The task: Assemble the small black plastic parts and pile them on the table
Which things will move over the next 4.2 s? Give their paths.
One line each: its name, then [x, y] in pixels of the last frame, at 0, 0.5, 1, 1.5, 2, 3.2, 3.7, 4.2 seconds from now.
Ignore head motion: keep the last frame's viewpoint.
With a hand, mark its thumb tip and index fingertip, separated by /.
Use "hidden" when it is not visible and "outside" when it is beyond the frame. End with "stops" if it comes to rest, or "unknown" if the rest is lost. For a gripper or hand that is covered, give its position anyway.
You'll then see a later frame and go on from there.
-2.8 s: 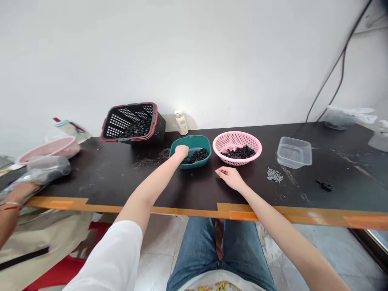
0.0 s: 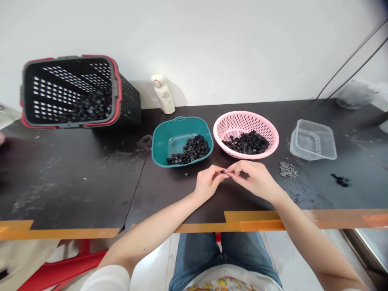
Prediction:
small black plastic part: [222, 171] [224, 174] [224, 176] [222, 177] [219, 174] [211, 174] [216, 169] [218, 167]
small metal pin: [226, 172] [226, 176] [224, 178] [224, 177] [221, 174] [215, 175] hidden hidden
round black plastic cap: hidden hidden hidden hidden hidden [226, 156] [223, 165] [220, 164]
left hand: [227, 175]/[225, 172] [228, 179]/[226, 175] [230, 182]/[226, 176] [231, 183]/[225, 177] [224, 178]/[222, 173] [217, 179]/[212, 169] [222, 173]/[216, 168] [223, 171]/[218, 166]
right hand: [233, 175]/[239, 180] [233, 176]/[241, 179] [227, 178]/[233, 177] [226, 178]/[226, 179] [223, 177]/[222, 178] [227, 152]/[225, 151] [224, 163]/[221, 159] [224, 163]/[222, 161]

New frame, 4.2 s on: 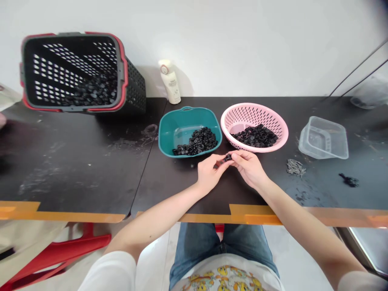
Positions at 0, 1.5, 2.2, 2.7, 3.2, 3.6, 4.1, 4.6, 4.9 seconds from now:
left hand: [232, 163]/[226, 158] [229, 162]/[222, 165] [231, 163]/[229, 155] [228, 162]/[225, 157] stops
right hand: [233, 155]/[231, 154] [226, 166]/[225, 157] [233, 156]/[229, 155] [229, 162]/[225, 157] [229, 164]/[228, 158] [232, 163]/[232, 158] [229, 164]/[229, 160] [228, 165]/[231, 163] [228, 164]/[231, 158]

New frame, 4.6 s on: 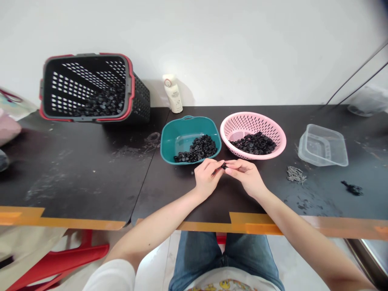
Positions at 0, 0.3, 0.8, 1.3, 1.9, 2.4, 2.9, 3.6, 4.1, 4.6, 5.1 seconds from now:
small black plastic part: [223, 167] [224, 167] [228, 165] [230, 169] [229, 168] [229, 169] [229, 170] [230, 171] [228, 167] [224, 170] [207, 175]
round black plastic cap: [224, 166] [225, 167] [229, 165] [231, 169] [230, 168] [230, 169] [230, 170] [230, 171] [229, 167] [225, 170] [207, 175]
left hand: [224, 167]/[224, 163] [226, 169]/[224, 164] [228, 170]/[227, 161] [229, 173]/[232, 161] [229, 173]/[231, 162] [229, 173]/[230, 162] [231, 175]/[231, 166] [230, 176]/[231, 167] [229, 172]/[231, 162] [225, 174]/[226, 170] [188, 179]/[187, 170]
right hand: [227, 172]/[230, 170] [227, 171]/[230, 165] [232, 168]/[234, 164] [233, 172]/[235, 166] [234, 170]/[236, 168] [234, 170]/[236, 169] [233, 173]/[236, 167] [233, 173]/[242, 171] [232, 170]/[235, 165] [228, 164]/[228, 166] [222, 173]/[220, 172]

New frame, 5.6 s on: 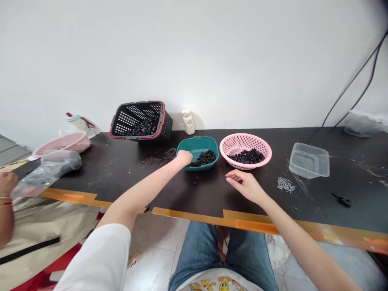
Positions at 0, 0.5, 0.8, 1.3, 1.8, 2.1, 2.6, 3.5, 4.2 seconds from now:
right hand: [230, 180]/[228, 178] [289, 180]/[288, 178] [280, 186]/[281, 186] [279, 184]/[280, 186] [285, 180]/[285, 180] [285, 181]/[282, 180] [285, 181]/[285, 179] [283, 184]/[283, 183] [286, 183]/[286, 183]

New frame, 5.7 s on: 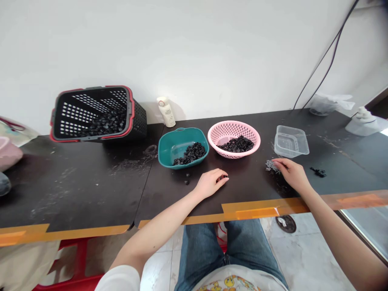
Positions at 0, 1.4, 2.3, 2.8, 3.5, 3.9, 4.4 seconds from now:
small black plastic part: [225, 177] [217, 167] [215, 167] [215, 163] [220, 168] stops
left hand: [227, 179]/[227, 178] [219, 172]/[217, 166] [211, 164]/[215, 171] [216, 165]/[216, 163] [222, 170]/[222, 168] stops
right hand: [276, 164]/[272, 162] [221, 166]/[219, 166] [220, 165]/[216, 157] [217, 147]/[218, 148] stops

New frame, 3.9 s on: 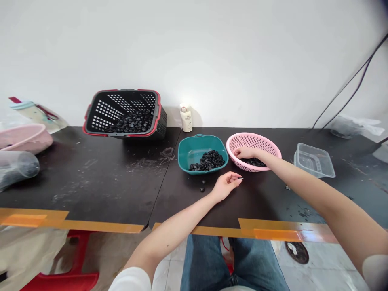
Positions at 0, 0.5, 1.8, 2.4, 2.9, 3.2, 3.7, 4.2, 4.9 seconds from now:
small black plastic part: [240, 179] [240, 179] [233, 172] stops
small metal pin: [242, 179] [242, 179] [235, 171] hidden hidden hidden hidden hidden hidden
round black plastic cap: hidden hidden [247, 155] [234, 171] [234, 171] [234, 170] [235, 172] stops
left hand: [244, 182]/[242, 179] [244, 181]/[242, 179] [233, 176]/[233, 171] [235, 176]/[233, 172] [234, 175]/[233, 171] [234, 176]/[233, 170] [235, 177]/[234, 167] [235, 177]/[237, 171] [234, 177]/[235, 171]
right hand: [236, 160]/[236, 161] [235, 160]/[237, 161] [250, 155]/[243, 150] [237, 171]/[234, 169] [238, 171]/[234, 170] [237, 172]/[234, 170] [238, 174]/[235, 171] stops

